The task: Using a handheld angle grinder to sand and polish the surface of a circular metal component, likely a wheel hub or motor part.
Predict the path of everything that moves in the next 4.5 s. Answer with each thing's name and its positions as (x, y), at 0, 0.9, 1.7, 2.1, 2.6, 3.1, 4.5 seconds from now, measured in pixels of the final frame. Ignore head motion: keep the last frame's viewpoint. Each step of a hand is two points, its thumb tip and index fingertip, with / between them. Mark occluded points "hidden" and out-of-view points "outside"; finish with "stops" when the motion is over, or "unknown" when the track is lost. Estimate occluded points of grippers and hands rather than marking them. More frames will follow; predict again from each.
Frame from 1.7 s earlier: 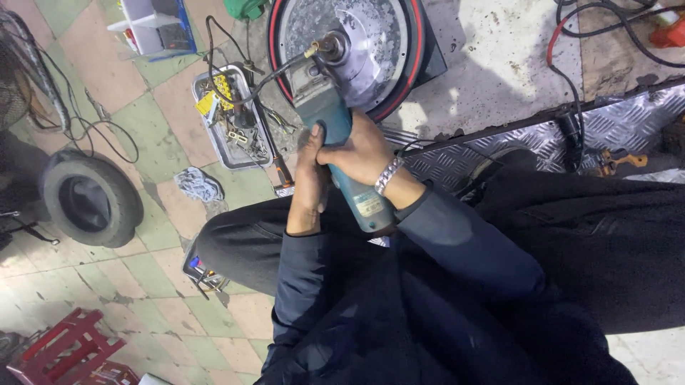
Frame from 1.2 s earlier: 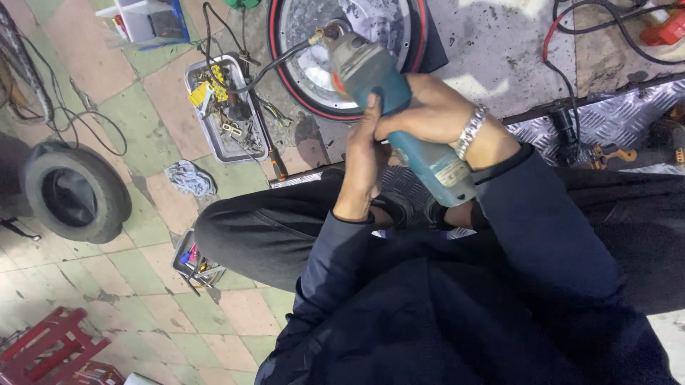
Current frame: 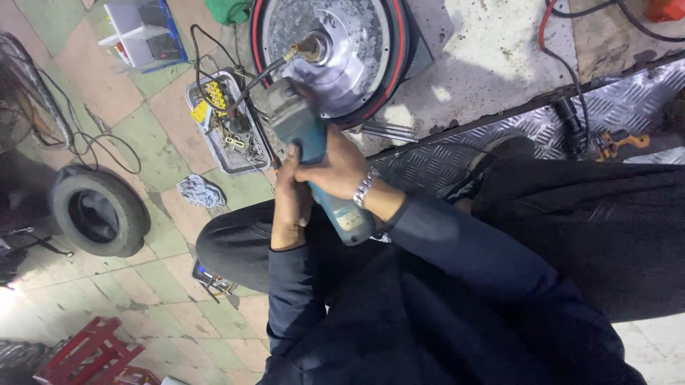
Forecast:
teal angle grinder: (314, 158) (309, 154) (326, 164) (331, 159) (335, 164) (347, 153) (345, 135)
left hand: (289, 142)/(311, 132) (288, 144)/(308, 138) (301, 159)/(323, 158) (311, 155)/(332, 154) (319, 155)/(335, 149) (332, 139)/(350, 148) (325, 138)/(354, 115)
right hand: (285, 161)/(312, 139) (287, 152)/(314, 134) (299, 164)/(324, 145) (303, 155)/(329, 142) (310, 170)/(333, 147) (319, 162)/(343, 138) (342, 155)/(346, 115)

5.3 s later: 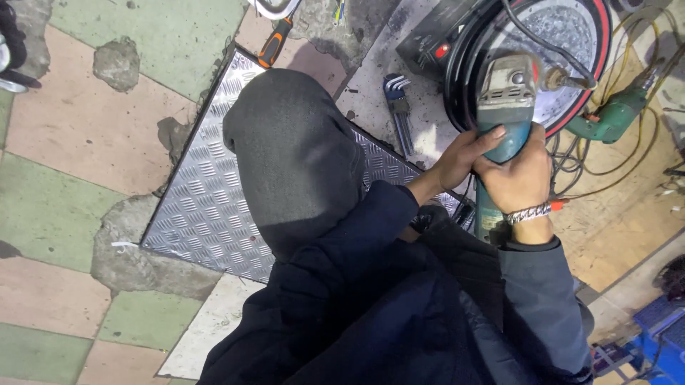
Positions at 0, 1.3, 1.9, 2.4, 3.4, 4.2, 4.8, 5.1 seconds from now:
teal angle grinder: (502, 142) (516, 135) (522, 136) (518, 143) (512, 157) (510, 167) (519, 178) (505, 181)
left hand: (503, 129)/(512, 138) (516, 131)/(538, 125) (520, 133)/(540, 123) (512, 138)/(533, 133) (505, 150)/(527, 143) (507, 166)/(528, 157) (513, 177)/(535, 165) (514, 184)/(511, 170)
right hand: (483, 147)/(517, 132) (501, 142)/(530, 124) (505, 149)/(531, 122) (501, 153)/(528, 129) (487, 169)/(526, 148) (489, 181)/(520, 153) (495, 192)/(531, 169) (501, 198)/(509, 178)

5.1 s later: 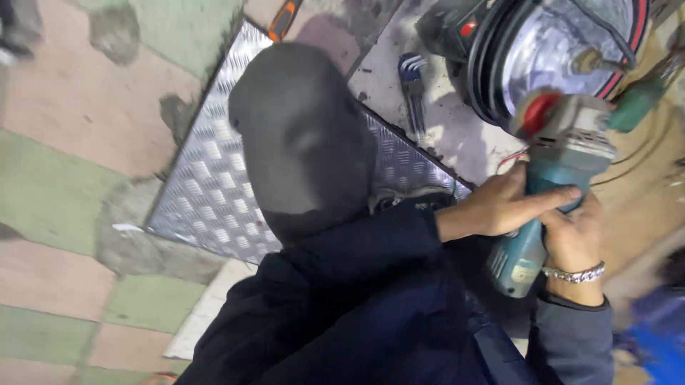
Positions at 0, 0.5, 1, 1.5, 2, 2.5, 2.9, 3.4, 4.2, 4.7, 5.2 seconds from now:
teal angle grinder: (549, 190) (497, 165) (515, 149) (517, 154) (503, 159) (499, 162) (506, 149) (506, 160) (520, 122) (508, 112) (523, 115)
left hand: (565, 199)/(558, 179) (529, 154)/(492, 147) (554, 134)/(491, 125) (562, 140)/(506, 135) (526, 135)/(479, 131) (516, 135)/(466, 133) (534, 127)/(476, 116) (520, 135)/(500, 153) (556, 110)/(498, 100) (533, 90)/(495, 68) (547, 111)/(519, 90)
right hand: (543, 207)/(552, 185) (480, 168)/(495, 148) (526, 153)/(515, 133) (527, 154)/(498, 132) (539, 155)/(504, 135) (540, 162)/(510, 139) (529, 159)/(515, 129) (525, 164)/(502, 136) (544, 131)/(510, 101) (541, 127)/(511, 95) (538, 123)/(513, 93)

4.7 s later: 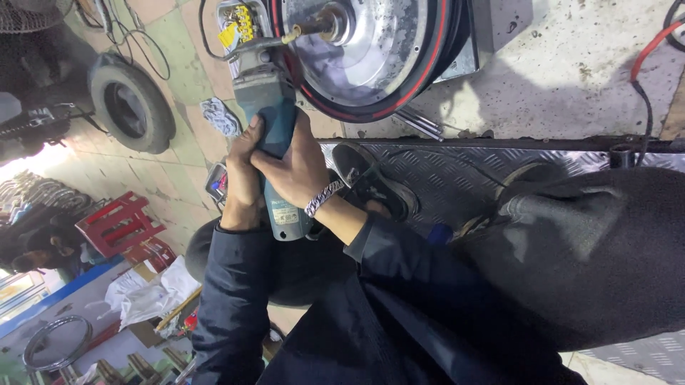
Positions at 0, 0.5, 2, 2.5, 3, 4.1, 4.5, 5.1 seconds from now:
teal angle grinder: (274, 137) (273, 135) (284, 125) (285, 130) (288, 132) (304, 138) (305, 145) (291, 140)
left hand: (263, 116)/(269, 105) (273, 123)/(280, 109) (280, 113)/(291, 111) (274, 121)/(293, 124) (280, 122)/(288, 116) (290, 137)/(306, 131) (292, 138)/(311, 132) (274, 130)/(296, 125)
right hand: (253, 153)/(286, 112) (252, 151)/(283, 112) (260, 143)/(295, 95) (265, 153)/(293, 98) (265, 154)/(297, 98) (278, 168)/(297, 113) (278, 171)/(300, 124) (268, 167)/(295, 105)

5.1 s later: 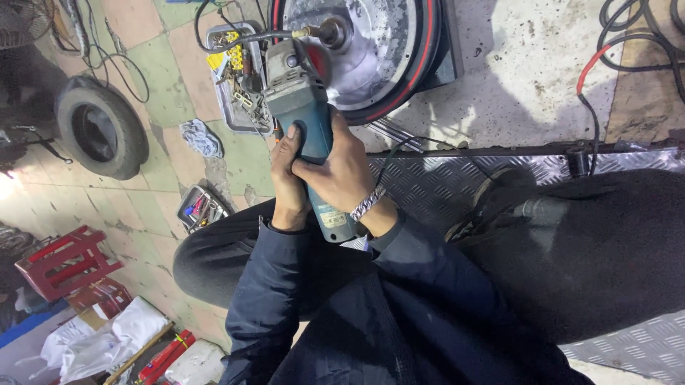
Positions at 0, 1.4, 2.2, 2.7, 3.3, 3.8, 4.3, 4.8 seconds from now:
teal angle grinder: (310, 139) (324, 139) (369, 152) (435, 166) (438, 172) (441, 161) (427, 157) (423, 156)
hub motor wheel with red-striped rim: (351, 34) (351, 34) (351, 34) (351, 34) outside (365, 10) outside (384, 29)
left hand: (293, 131)/(311, 129) (305, 128)/(326, 130) (358, 141)/(382, 128) (327, 115)/(328, 111) (378, 92)/(362, 80) (328, 81)/(309, 68) (307, 21)/outside (322, 74)/(319, 67)
right hand: (294, 160)/(319, 105) (304, 158)/(320, 114) (343, 165)/(362, 136) (392, 174)/(439, 147) (389, 172)/(438, 145) (390, 161)/(441, 136) (403, 170)/(431, 132) (398, 170)/(429, 136)

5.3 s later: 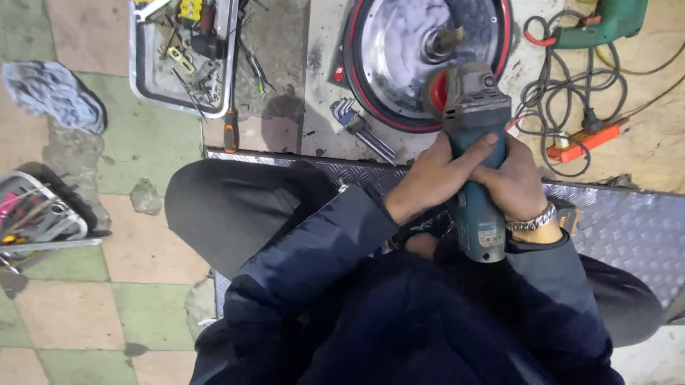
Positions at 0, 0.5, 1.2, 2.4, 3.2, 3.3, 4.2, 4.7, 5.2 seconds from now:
teal angle grinder: (477, 158) (474, 156) (474, 157) (481, 156) (485, 144) (481, 153) (472, 163) (469, 161) (458, 161)
left hand: (507, 136)/(462, 136) (488, 134)/(462, 135) (471, 143)/(465, 148) (479, 147)/(475, 144) (481, 134)/(480, 137) (477, 142)/(486, 142) (479, 145)/(471, 154) (474, 144)/(469, 149) (459, 144)/(458, 141)
right hand: (456, 157)/(476, 153) (458, 158)/(480, 153) (476, 165)/(481, 141) (489, 166)/(492, 153) (490, 154)/(492, 135) (485, 161)/(489, 139) (464, 162)/(487, 157) (457, 159)/(483, 152) (450, 162)/(475, 150)

